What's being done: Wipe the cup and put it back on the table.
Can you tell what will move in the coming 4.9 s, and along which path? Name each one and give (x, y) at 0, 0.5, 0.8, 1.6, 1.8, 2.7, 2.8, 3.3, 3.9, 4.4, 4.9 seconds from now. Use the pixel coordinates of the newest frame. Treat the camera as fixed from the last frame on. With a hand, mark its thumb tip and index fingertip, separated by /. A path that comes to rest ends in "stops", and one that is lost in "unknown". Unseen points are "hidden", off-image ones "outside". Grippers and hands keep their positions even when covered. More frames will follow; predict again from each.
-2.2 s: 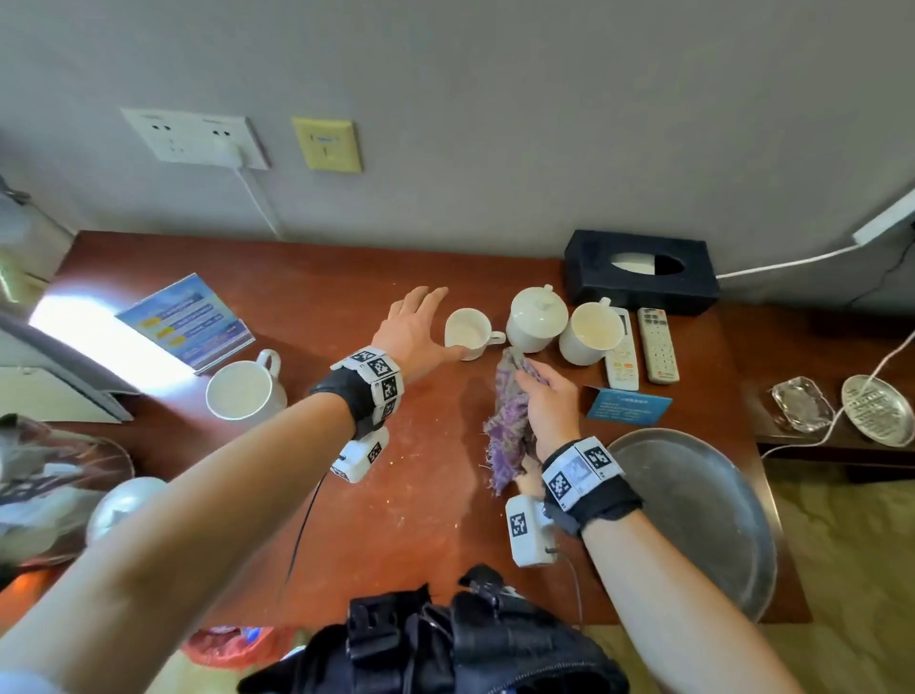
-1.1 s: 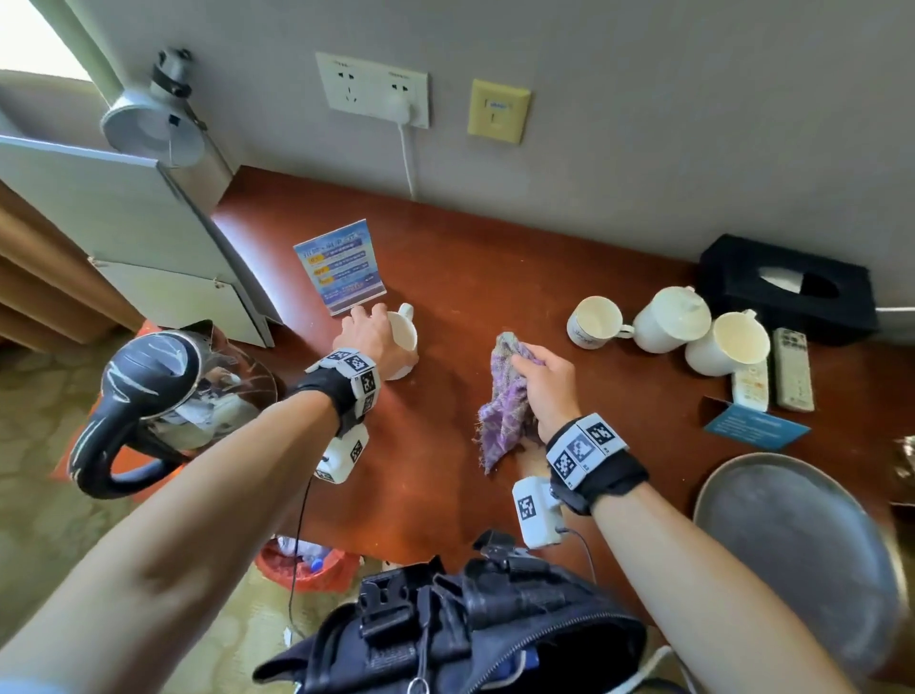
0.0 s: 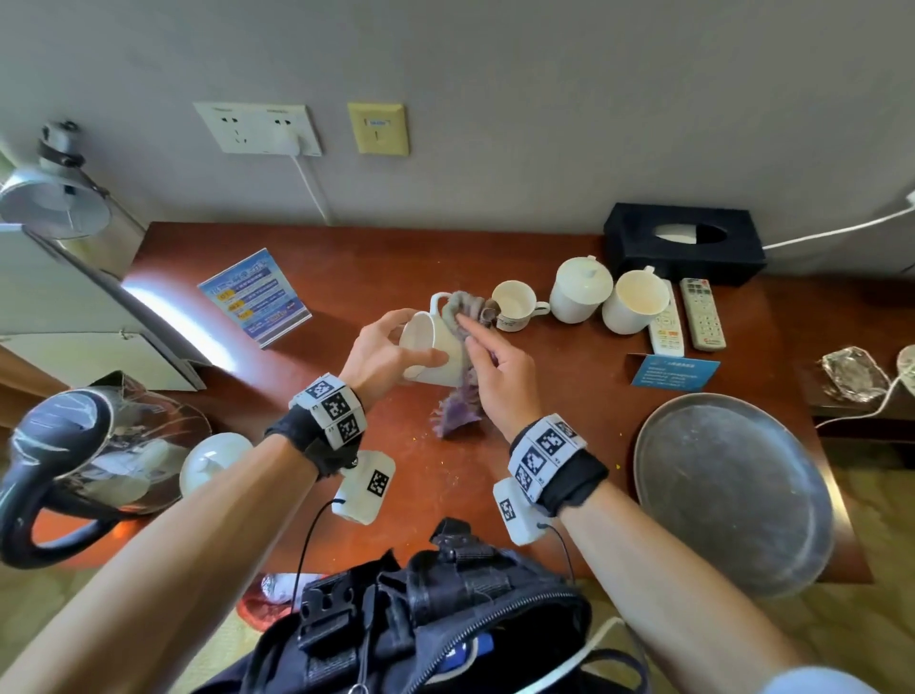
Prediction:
white ceramic mug: (433, 348) (448, 342) (454, 340) (455, 352) (457, 350) (477, 352) (478, 353) (479, 340) (483, 352) (480, 359) (489, 353)
purple cleaning cloth: (465, 369) (483, 354) (490, 348) (486, 358) (487, 361) (501, 369) (511, 352) (513, 352) (511, 341) (511, 354) (513, 380)
left hand: (447, 356)/(425, 317) (460, 349)/(437, 308) (471, 347)/(450, 309) (469, 376)/(459, 321) (474, 374)/(465, 322) (491, 361)/(483, 326) (492, 363)/(491, 332) (496, 348)/(478, 322) (494, 366)/(480, 313) (508, 386)/(486, 317) (509, 384)/(499, 322)
right hand: (471, 339)/(461, 314) (488, 347)/(469, 328) (489, 343)/(492, 289) (488, 322)/(478, 283) (498, 312)/(488, 289) (518, 342)/(507, 317) (516, 345)/(506, 317) (519, 329)/(527, 292) (506, 327)/(505, 286) (512, 320)/(513, 294) (523, 314)/(517, 305)

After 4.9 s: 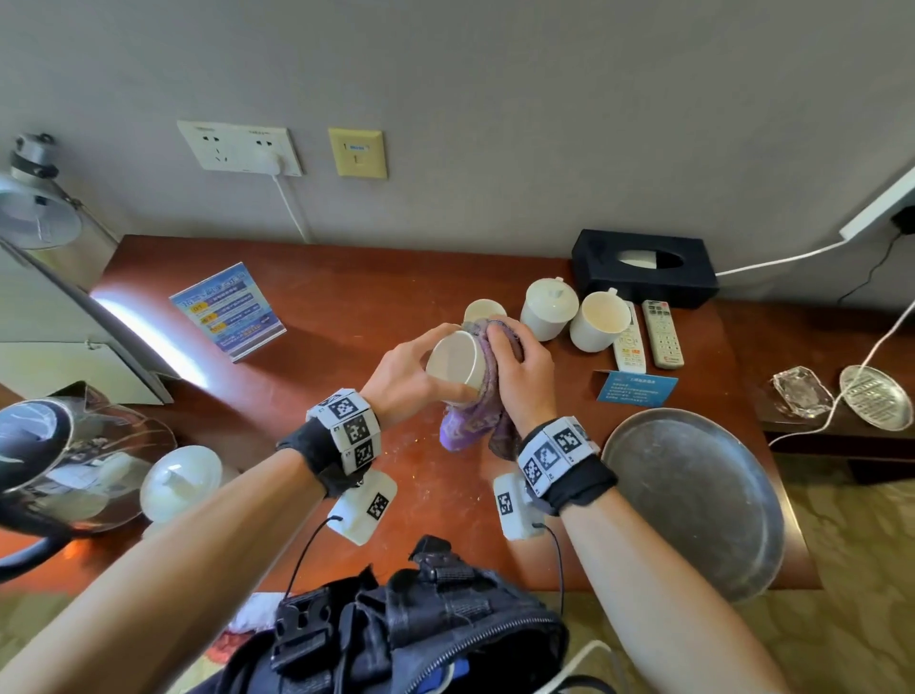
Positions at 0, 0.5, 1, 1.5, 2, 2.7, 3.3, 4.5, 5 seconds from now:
white ceramic mug: (457, 365) (470, 365) (476, 353) (468, 359) (457, 360) (449, 357) (458, 355) (452, 349) (456, 391)
purple cleaning cloth: (482, 392) (493, 408) (500, 380) (493, 398) (478, 406) (476, 350) (489, 383) (484, 379) (489, 419)
left hand: (477, 395)/(469, 336) (482, 396)/(481, 326) (478, 383)/(478, 344) (483, 367)/(465, 353) (470, 370)/(446, 343) (469, 341)/(452, 341) (455, 344)/(447, 342) (466, 350)/(438, 325) (458, 418)/(454, 354)
right hand: (491, 328)/(486, 321) (510, 328)/(497, 332) (522, 310)/(513, 301) (503, 314)/(492, 312) (494, 326)/(481, 332) (488, 315)/(483, 294) (518, 321)/(503, 320) (509, 328)/(498, 315) (497, 353)/(484, 365)

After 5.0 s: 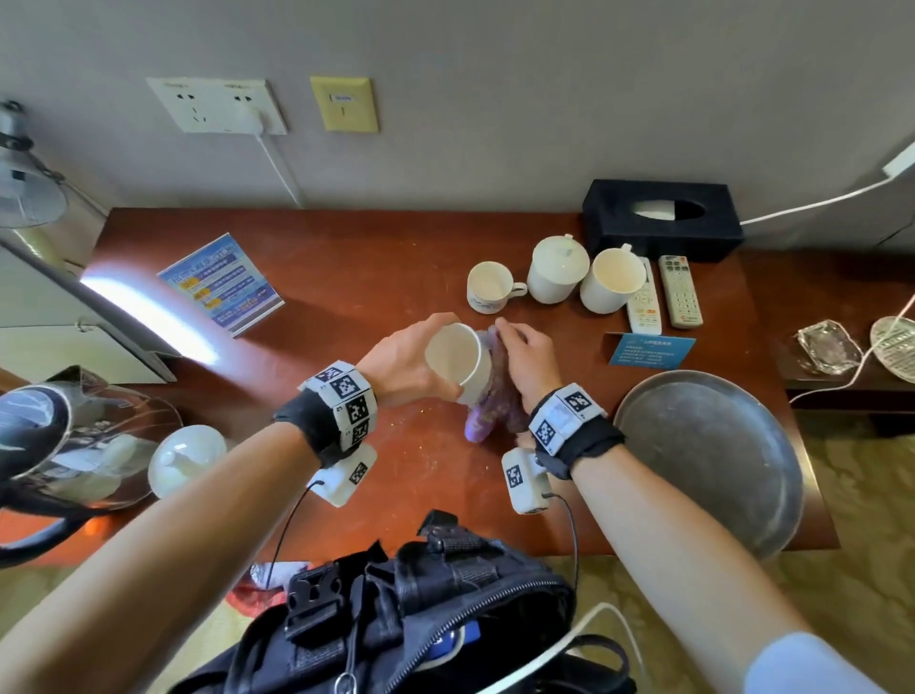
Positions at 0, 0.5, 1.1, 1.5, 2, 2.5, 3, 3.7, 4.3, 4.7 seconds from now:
white ceramic mug: (459, 362) (446, 394) (434, 375) (446, 372) (463, 352) (456, 336) (456, 337) (453, 339) (459, 349) (490, 356)
purple cleaning cloth: (495, 389) (500, 409) (497, 409) (502, 409) (498, 356) (499, 340) (498, 358) (504, 331) (503, 373) (513, 402)
left hand: (461, 391)/(456, 324) (429, 427)/(461, 360) (413, 392)/(409, 342) (456, 400)/(432, 341) (471, 376)/(449, 323) (473, 357)/(443, 308) (467, 343)/(449, 294) (451, 358)/(452, 303) (472, 361)/(462, 316) (490, 373)/(481, 317)
right hand: (502, 320)/(489, 334) (517, 350)/(504, 368) (517, 351)/(504, 365) (517, 349)/(511, 363) (491, 318)/(495, 302) (495, 315)/(496, 296) (502, 311)/(505, 298) (501, 289)/(499, 271) (503, 344)/(510, 318) (532, 329)/(523, 322)

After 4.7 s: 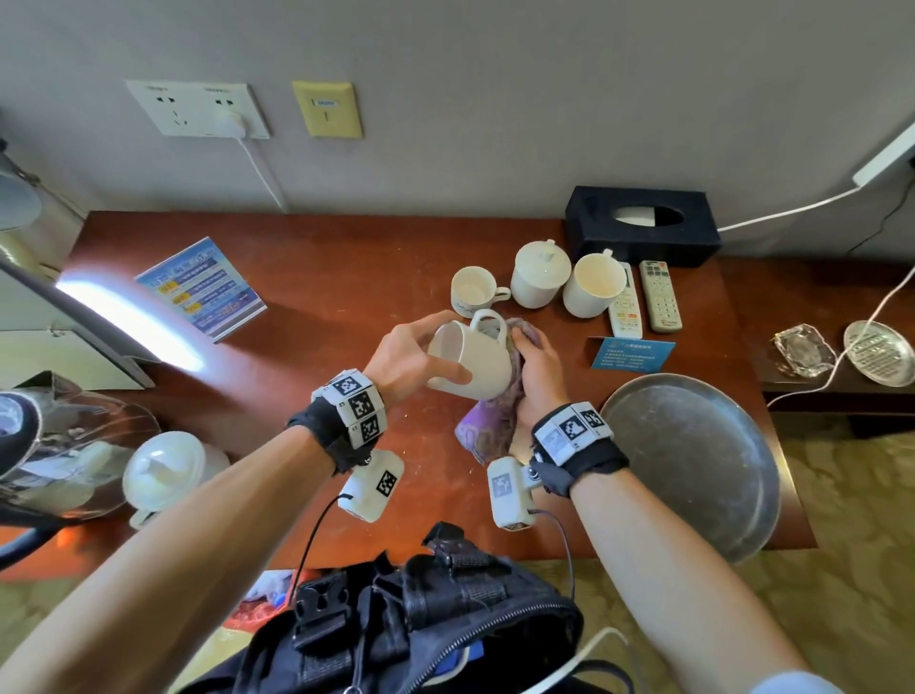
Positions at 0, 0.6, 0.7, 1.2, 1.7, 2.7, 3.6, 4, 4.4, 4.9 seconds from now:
white ceramic mug: (470, 359) (450, 341) (446, 337) (418, 305) (411, 291) (434, 275) stops
purple cleaning cloth: (495, 405) (509, 387) (512, 382) (503, 364) (495, 364) (506, 353) (411, 388) (312, 434) (292, 441) (300, 430)
white ceramic cup lid: (163, 469) (163, 469) (163, 469) (163, 469) (163, 469) (163, 469) (163, 469) (163, 469) (165, 465) (167, 451)
left hand: (470, 375)/(462, 320) (451, 348)/(436, 299) (449, 345)/(432, 293) (427, 317)/(406, 269) (419, 312)/(397, 261) (451, 290)/(415, 242) (328, 365)/(289, 330) (215, 459)/(159, 413) (203, 492)/(134, 445) (201, 470)/(138, 426)
right hand: (513, 333)/(504, 325) (518, 341)/(512, 339) (528, 338)/(522, 335) (500, 326)/(502, 316) (487, 333)/(495, 319) (515, 310)/(520, 302) (405, 343)/(403, 333) (299, 389)/(299, 379) (273, 397)/(274, 387) (276, 387)/(276, 378)

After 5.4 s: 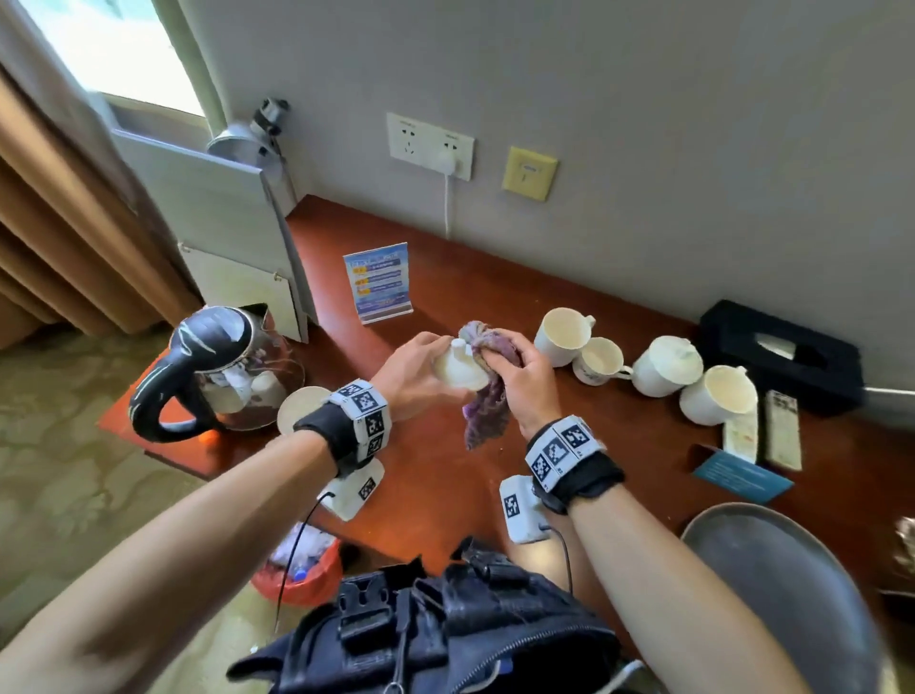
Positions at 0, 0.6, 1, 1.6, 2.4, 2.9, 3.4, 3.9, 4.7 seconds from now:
purple cleaning cloth: (488, 386) (561, 419) (587, 382) (603, 394) (582, 427) (596, 419) (588, 421) (585, 407) (572, 412)
white ceramic cup lid: (463, 366) (558, 379) (555, 356) (565, 367) (577, 377) (578, 385) (571, 394) (559, 369) (552, 370)
left hand: (479, 393)/(461, 361) (567, 416)/(552, 355) (573, 390)/(553, 365) (581, 400)/(563, 348) (579, 407)/(567, 344) (573, 412)/(577, 366) (569, 428)/(563, 378) (565, 406)/(546, 343) (563, 405)/(545, 347)
right hand: (482, 350)/(482, 334) (583, 358)/(582, 353) (568, 374)/(575, 349) (597, 380)/(601, 368) (601, 384)/(603, 372) (602, 377)/(597, 364) (595, 377)/(598, 364) (591, 383)/(600, 347) (579, 372)/(586, 346)

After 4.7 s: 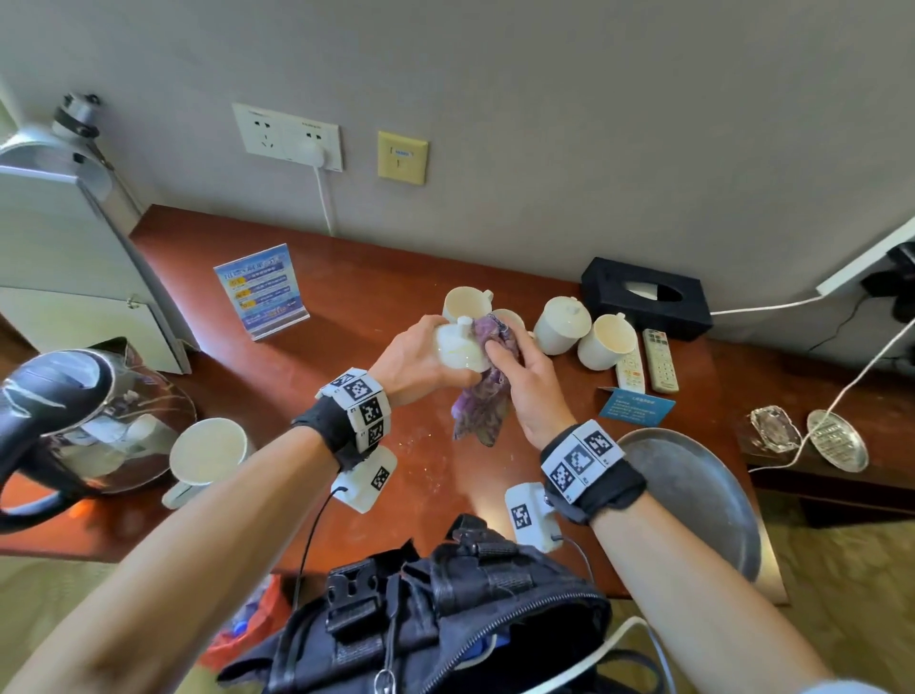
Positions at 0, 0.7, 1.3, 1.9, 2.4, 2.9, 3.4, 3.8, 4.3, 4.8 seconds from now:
purple cleaning cloth: (486, 382) (501, 374) (493, 374) (499, 381) (496, 365) (497, 378) (503, 361) (501, 374) (507, 351) (521, 366)
white ceramic cup lid: (460, 346) (469, 343) (471, 345) (465, 341) (462, 336) (465, 336) (472, 331) (484, 335) (488, 324) (478, 347)
left hand: (477, 378)/(450, 326) (490, 374)/(460, 313) (486, 372)/(468, 321) (480, 367)/(465, 327) (486, 364)/(466, 322) (480, 362)/(457, 313) (490, 359)/(471, 313) (496, 368)/(481, 314) (508, 349)/(489, 299) (500, 369)/(476, 321)
right hand: (485, 343)/(486, 317) (494, 335)/(498, 314) (500, 333)/(502, 315) (502, 345)/(496, 317) (499, 347)/(485, 327) (504, 338)/(495, 317) (505, 334)/(508, 311) (525, 331)/(514, 319) (514, 327)/(505, 307) (533, 325)/(525, 310)

